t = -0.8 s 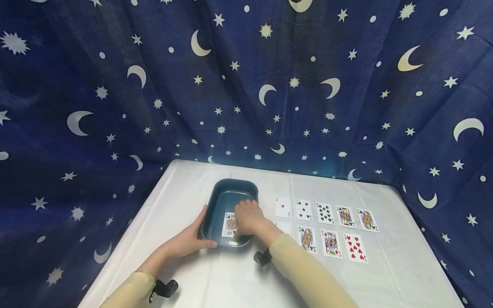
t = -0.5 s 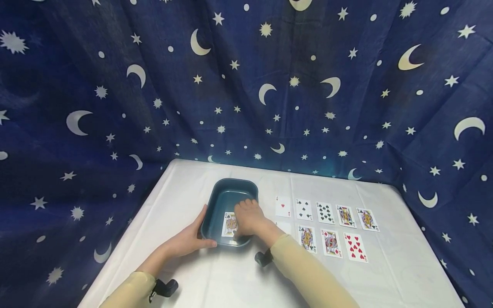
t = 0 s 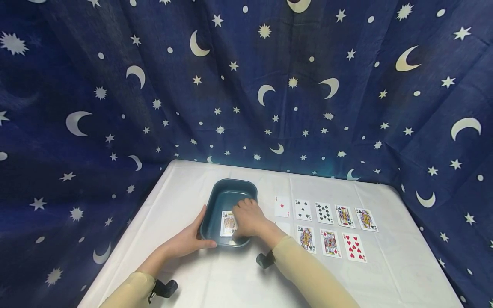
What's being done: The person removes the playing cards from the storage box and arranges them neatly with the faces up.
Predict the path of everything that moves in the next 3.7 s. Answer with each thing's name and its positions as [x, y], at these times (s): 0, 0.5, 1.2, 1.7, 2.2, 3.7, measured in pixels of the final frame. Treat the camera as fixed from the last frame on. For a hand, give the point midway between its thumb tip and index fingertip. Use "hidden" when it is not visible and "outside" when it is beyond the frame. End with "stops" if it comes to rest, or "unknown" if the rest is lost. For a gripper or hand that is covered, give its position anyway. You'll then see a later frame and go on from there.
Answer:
queen of spades playing card: [229, 224] [231, 215] [277, 201] [320, 208] [357, 229] [378, 250]
right hand: [235, 227] [236, 216] [282, 202] [327, 210] [364, 233] [385, 254]

